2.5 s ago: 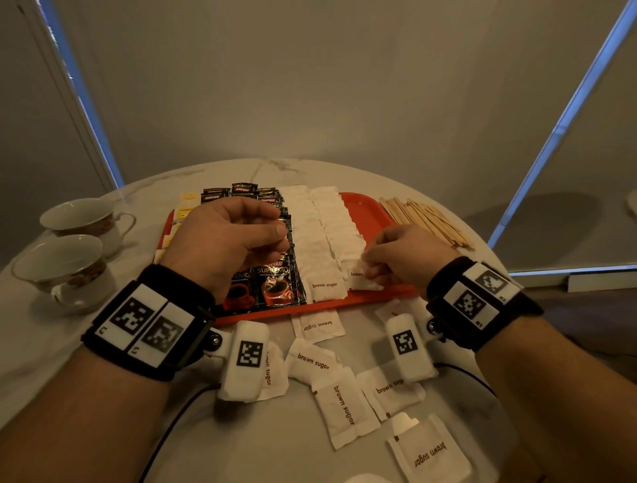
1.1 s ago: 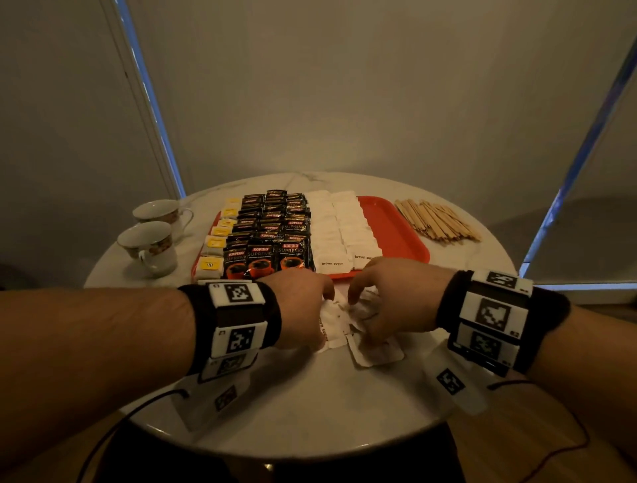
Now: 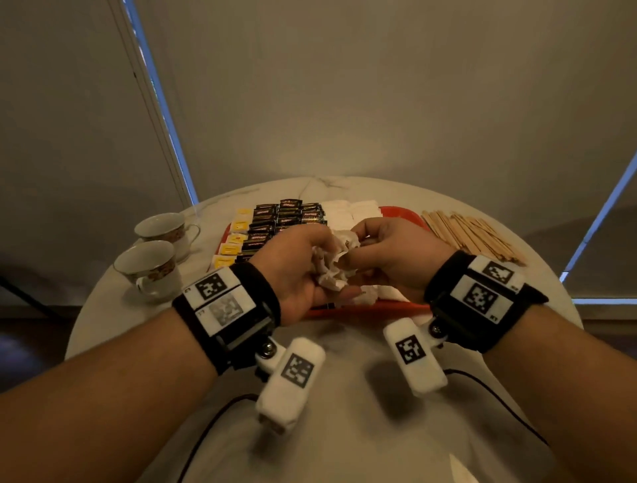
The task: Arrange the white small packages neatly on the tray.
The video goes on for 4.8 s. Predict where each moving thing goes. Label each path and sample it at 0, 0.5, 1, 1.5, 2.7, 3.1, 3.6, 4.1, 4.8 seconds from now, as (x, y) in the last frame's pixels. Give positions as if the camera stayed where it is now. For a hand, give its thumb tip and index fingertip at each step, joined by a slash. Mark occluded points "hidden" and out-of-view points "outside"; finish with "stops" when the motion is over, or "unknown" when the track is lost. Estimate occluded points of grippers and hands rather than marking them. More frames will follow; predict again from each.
bunch of white sugar packets: (332, 263) (324, 237) (323, 245) (317, 250) (312, 246) (313, 249) (315, 246) (297, 238) (293, 226)
white brown-sugar packet: hidden hidden (352, 248) (382, 266) (390, 287) stops
white brown-sugar packet: hidden hidden hidden hidden hidden hidden hidden (310, 226) (323, 211)
left hand: (343, 258)/(355, 248) (350, 226)/(351, 222) (348, 251)/(338, 228) (348, 252)/(335, 234) (340, 239)/(330, 233) (334, 226)/(335, 235) (316, 205)/(325, 224) (304, 205)/(308, 218) (317, 216)/(310, 216)
right hand: (340, 267)/(341, 249) (349, 231)/(347, 226) (353, 240)/(352, 237) (380, 254)/(377, 253) (396, 221)/(394, 222) (402, 214)/(391, 225) (331, 206)/(338, 212) (316, 234)/(324, 231) (327, 229)/(330, 221)

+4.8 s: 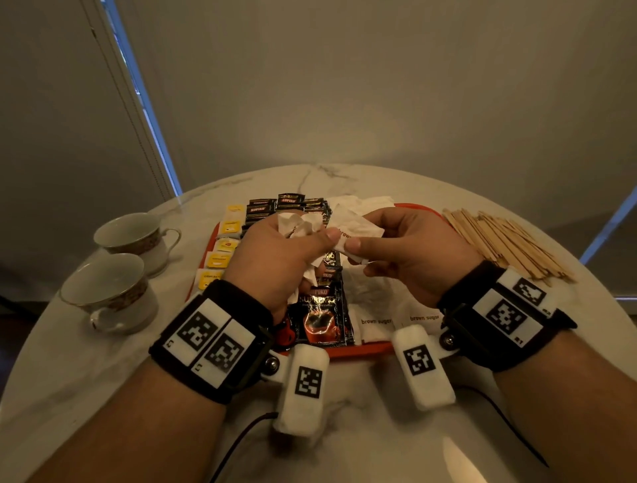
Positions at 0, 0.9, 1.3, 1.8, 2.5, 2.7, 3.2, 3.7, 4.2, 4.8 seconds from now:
bunch of white sugar packets: (300, 235) (291, 238) (292, 242) (298, 242) (292, 234) (296, 236) (292, 230) (287, 228) (293, 229) (319, 264)
white brown-sugar packet: (352, 231) (370, 284) (368, 290) stops
white brown-sugar packet: hidden hidden hidden (327, 255) (352, 238) (354, 240) (357, 244) (412, 275) (412, 283) (412, 283)
left hand: (334, 227)/(324, 226) (323, 226)/(310, 229) (314, 231)/(313, 231) (320, 245)/(317, 231) (331, 238)/(314, 224) (330, 242)/(317, 227) (328, 235)/(315, 225) (321, 226)/(315, 224) (313, 231)/(317, 225) (324, 262)/(343, 243)
right hand: (349, 246)/(349, 233) (380, 269)/(370, 268) (372, 246)/(365, 250) (323, 263)/(338, 257) (339, 253)/(342, 243) (345, 258)/(350, 245) (368, 230)/(365, 230) (428, 270)/(424, 270) (417, 245)/(412, 250) (331, 224)/(334, 232)

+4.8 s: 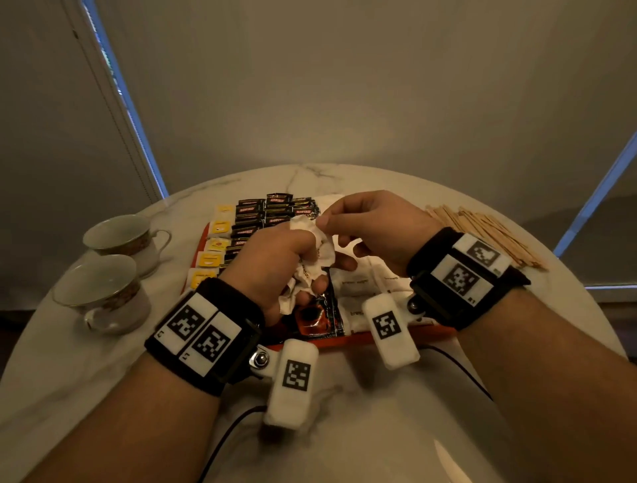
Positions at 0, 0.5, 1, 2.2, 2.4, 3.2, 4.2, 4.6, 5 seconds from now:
bunch of white sugar packets: (307, 259) (284, 247) (280, 234) (266, 231) (264, 230) (304, 261) (283, 246) (283, 250) (284, 245)
white brown-sugar packet: (318, 237) (343, 232) (331, 242) (347, 253) stops
white brown-sugar packet: hidden hidden hidden hidden hidden (318, 235) (328, 228) (380, 233) (385, 249)
left hand: (312, 257)/(329, 238) (310, 214)/(320, 228) (323, 228)/(306, 232) (295, 214)/(296, 220) (294, 214)/(296, 218) (322, 232)/(330, 234) (307, 214)/(315, 223) (292, 202)/(306, 224) (297, 205)/(305, 225)
right hand: (317, 220)/(321, 228) (340, 211)/(335, 211) (330, 232)/(328, 234) (362, 243)/(356, 238) (367, 237)/(359, 234) (320, 220)/(323, 228) (340, 210)/(332, 221) (391, 224)/(387, 226) (402, 242)/(395, 241)

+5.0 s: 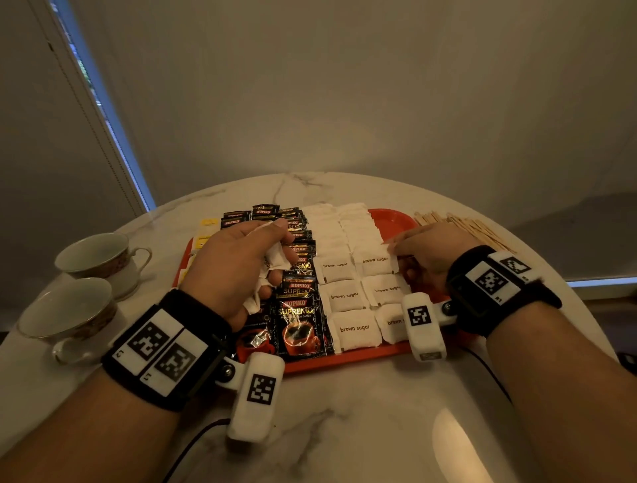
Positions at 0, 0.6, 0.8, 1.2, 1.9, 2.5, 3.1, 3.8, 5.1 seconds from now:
bunch of white sugar packets: (271, 261) (277, 264) (278, 263) (270, 260) (284, 262) (263, 283) (257, 273) (259, 270) hidden
white brown-sugar packet: hidden hidden (287, 256) (278, 250) (299, 247) (308, 236) (331, 224) (330, 246) (330, 246)
left hand: (282, 219)/(292, 239) (284, 244)/(291, 242) (284, 232)/(290, 236) (279, 228)/(285, 232) (294, 228)/(293, 240) (294, 247)/(279, 244) (261, 255)/(269, 229) (255, 260)/(255, 227) (284, 232)/(268, 222)
right hand: (393, 252)/(386, 251) (376, 232)/(371, 239) (389, 204)/(385, 210) (394, 208)/(382, 223) (381, 209)/(374, 214) (310, 236)/(306, 247) (346, 217)/(341, 217) (347, 224)/(342, 223) (298, 246)/(300, 239)

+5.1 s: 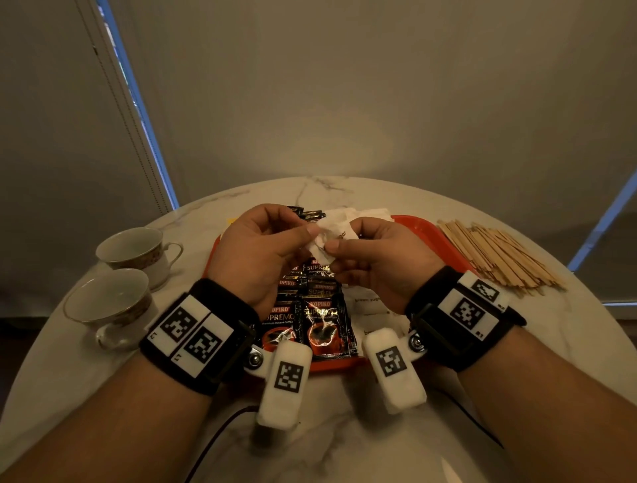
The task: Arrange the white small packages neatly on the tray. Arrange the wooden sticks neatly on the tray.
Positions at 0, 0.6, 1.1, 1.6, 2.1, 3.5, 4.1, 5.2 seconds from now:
red plastic tray: (333, 289) (333, 289) (333, 289) (333, 289) (333, 289) (333, 289) (337, 279) (319, 223)
white brown-sugar packet: (330, 240) (332, 234) (334, 232) (396, 234) (391, 249) stops
pile of wooden stir sticks: (500, 256) (500, 256) (500, 256) (500, 256) (500, 256) (500, 256) (476, 250) (465, 260)
left hand: (314, 234)/(300, 223) (315, 239)/(324, 218) (317, 240)/(323, 216) (313, 243)/(311, 219) (308, 239)/(310, 220) (352, 307)/(359, 296) (365, 349)/(378, 348) (327, 246)/(324, 247)
right hand: (327, 248)/(328, 241) (344, 223)/(337, 238) (348, 219)/(340, 219) (412, 232)/(409, 229) (410, 237)/(412, 243) (454, 219)/(441, 235) (489, 225)/(491, 228) (462, 266)/(479, 239)

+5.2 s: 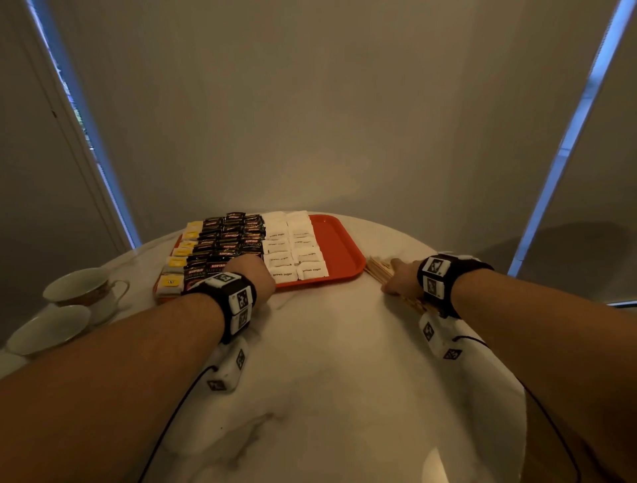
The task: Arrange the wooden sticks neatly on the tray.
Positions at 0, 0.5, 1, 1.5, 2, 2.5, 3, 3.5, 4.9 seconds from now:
red plastic tray: (262, 255) (265, 258) (275, 302) (264, 298) stops
pile of wooden stir sticks: (396, 280) (302, 367) (257, 429) (273, 426) stops
small bundle of wooden stir sticks: hidden hidden hidden (246, 388) (250, 312) (238, 265) (257, 200) (233, 222) (186, 238)
left hand: (264, 275)/(263, 276) (269, 280)/(267, 285) (271, 342)/(281, 342) (186, 291)/(202, 294) (213, 253)/(229, 222) (215, 228)/(213, 182) (181, 212)/(244, 243) (191, 228)/(238, 248) (178, 210)/(169, 213)
right hand: (383, 285)/(400, 260) (297, 400)/(287, 338) outside/(217, 395) (215, 411)/(231, 390) (216, 299)/(226, 315) (195, 257)/(224, 280) (239, 164)/(250, 208) (198, 211)/(210, 232) (199, 224)/(208, 236)

